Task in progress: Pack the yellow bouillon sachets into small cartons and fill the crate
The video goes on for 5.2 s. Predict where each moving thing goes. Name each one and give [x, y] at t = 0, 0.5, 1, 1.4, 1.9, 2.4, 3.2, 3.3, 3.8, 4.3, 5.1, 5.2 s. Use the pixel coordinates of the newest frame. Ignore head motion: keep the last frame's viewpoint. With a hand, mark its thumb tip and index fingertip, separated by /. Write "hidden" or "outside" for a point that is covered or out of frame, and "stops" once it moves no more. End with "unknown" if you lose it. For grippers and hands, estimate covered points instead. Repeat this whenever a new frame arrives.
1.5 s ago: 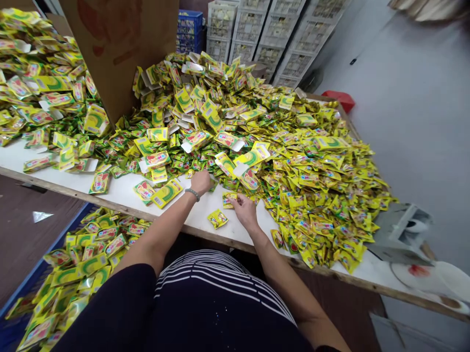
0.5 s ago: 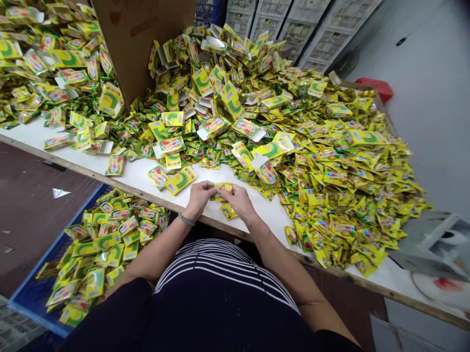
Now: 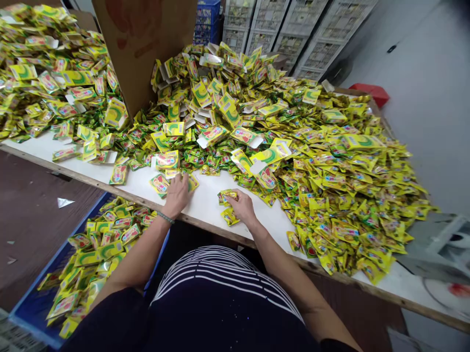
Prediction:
yellow bouillon sachet: [228, 197] [238, 188] [225, 188] [222, 195] hidden hidden hidden hidden hidden hidden hidden hidden
green sachet: [222, 199] [227, 191] hidden hidden hidden hidden hidden hidden hidden hidden hidden hidden
small yellow-green carton: [187, 184] [200, 194] [218, 208] [216, 212] [217, 212] [216, 209] [218, 212] [218, 212] [219, 212] [215, 210] hidden hidden
right hand: [226, 196]/[226, 194] [230, 188]/[232, 184] [223, 190]/[222, 191] [223, 197]/[220, 192] [218, 197]/[223, 201] [229, 200]/[229, 198] [221, 200]/[219, 203] [221, 201]/[219, 202] [221, 199]/[221, 203] [225, 204]/[223, 195] [224, 217]/[229, 211] [226, 212]/[230, 210]

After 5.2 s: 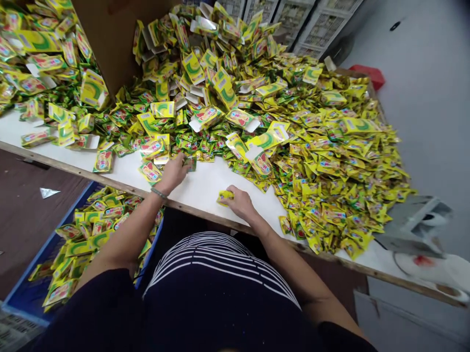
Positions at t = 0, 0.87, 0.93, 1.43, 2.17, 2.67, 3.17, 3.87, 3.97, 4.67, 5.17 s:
yellow bouillon sachet: [225, 197] [223, 195] [221, 196] [243, 178] [252, 177] [227, 187] [243, 179] [237, 180] [239, 178] [216, 182] hidden
green sachet: [190, 164] [212, 200] [210, 199] [231, 188] [236, 186] hidden hidden hidden hidden hidden hidden
small yellow-green carton: [237, 146] [237, 146] [237, 146] [237, 146] [219, 169] [215, 183] [213, 181] [217, 192] [220, 193] [212, 199] [208, 196]
left hand: [190, 166]/[189, 163] [219, 191]/[215, 194] [220, 189]/[215, 194] [234, 183]/[230, 174] [218, 171]/[216, 159] [226, 190]/[222, 188] [210, 177]/[202, 175] [227, 190]/[222, 190] [229, 188]/[226, 188] [217, 194]/[216, 193] [210, 191]/[209, 186]
right hand: [220, 199]/[224, 196] [220, 193]/[219, 194] [220, 193]/[219, 192] [233, 182]/[236, 186] [238, 181]/[234, 173] [222, 190]/[218, 185] [234, 176]/[233, 176] [229, 180]/[230, 179] [229, 180]/[230, 179] [218, 184]/[210, 173] [210, 179]/[207, 168]

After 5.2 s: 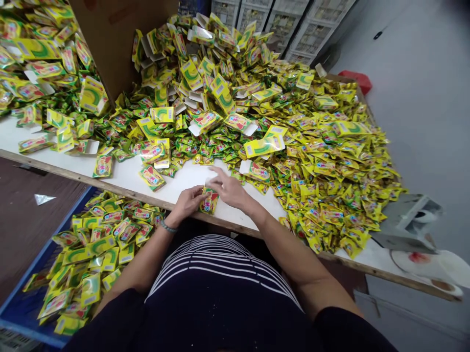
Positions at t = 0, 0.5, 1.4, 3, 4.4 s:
small yellow-green carton: [257, 171] [257, 171] [257, 171] [254, 169] [209, 198]
left hand: [210, 194]/[210, 190] [208, 195]/[206, 187] [210, 196]/[202, 188] [158, 201]/[152, 199] [217, 190]/[213, 187]
right hand: [211, 182]/[207, 171] [213, 192]/[213, 192] [210, 187]/[209, 189] [251, 175]/[259, 161] [228, 183]/[221, 181]

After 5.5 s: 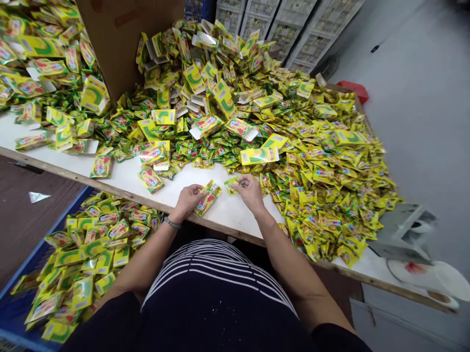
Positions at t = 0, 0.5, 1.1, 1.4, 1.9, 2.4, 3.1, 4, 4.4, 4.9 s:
small yellow-green carton: [259, 155] [259, 155] [259, 155] [259, 155] [259, 155] [259, 155] [259, 155] [252, 156] [227, 167] [217, 182]
yellow-green sachet: [232, 184] [218, 181] [214, 187] hidden hidden hidden hidden hidden hidden hidden
left hand: [211, 193]/[205, 190] [213, 194]/[211, 189] [211, 194]/[208, 189] [210, 192]/[209, 190] [201, 192]/[197, 183] stops
right hand: [228, 182]/[235, 180] [213, 182]/[220, 180] [210, 183]/[211, 190] [209, 190]/[209, 195] [205, 196]/[207, 187] [203, 188]/[201, 190] [203, 189]/[201, 191] [253, 163]/[253, 148] [219, 186]/[221, 178] [216, 174]/[217, 173]

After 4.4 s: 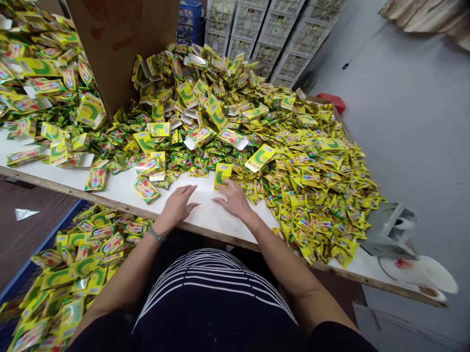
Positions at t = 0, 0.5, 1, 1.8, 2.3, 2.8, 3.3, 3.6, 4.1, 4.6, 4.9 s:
small yellow-green carton: [222, 176] [214, 190] [194, 198] [192, 204] [184, 200] [184, 200] [189, 205] stops
green sachet: hidden hidden hidden [211, 195] [191, 186] [192, 187] hidden hidden hidden hidden hidden
yellow bouillon sachet: hidden hidden hidden hidden hidden [202, 172] [204, 188] [204, 189] [204, 189] [200, 192] hidden
left hand: [197, 202]/[196, 186] [198, 199]/[204, 182] [197, 194]/[193, 194] [197, 196]/[194, 196] [190, 192]/[183, 192] [189, 192]/[184, 191] [195, 196]/[190, 194] stops
right hand: [215, 195]/[217, 187] [212, 183]/[213, 182] [227, 168]/[220, 168] [213, 191]/[207, 192] [195, 173]/[192, 170] [205, 182]/[203, 179] [207, 186]/[207, 184] [207, 188]/[206, 188] [201, 189]/[204, 190] [203, 187]/[203, 194] [195, 191]/[193, 199]

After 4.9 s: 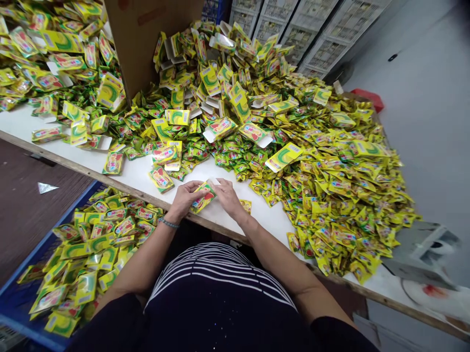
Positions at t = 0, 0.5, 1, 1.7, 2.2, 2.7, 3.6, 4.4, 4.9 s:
yellow bouillon sachet: hidden hidden hidden hidden hidden [242, 178] [212, 191] [208, 198] [218, 198]
green sachet: hidden hidden hidden hidden hidden hidden [239, 167] [212, 189] [221, 192]
left hand: [209, 192]/[205, 186] [204, 185]/[200, 177] [206, 187]/[196, 179] [206, 188]/[201, 181] unknown
right hand: [210, 184]/[206, 192] [209, 187]/[207, 190] [208, 186]/[202, 186] [209, 195]/[204, 184] [233, 180]/[229, 174] [240, 175]/[236, 173] [244, 170]/[237, 165] [217, 184]/[216, 188] [216, 191]/[221, 197]

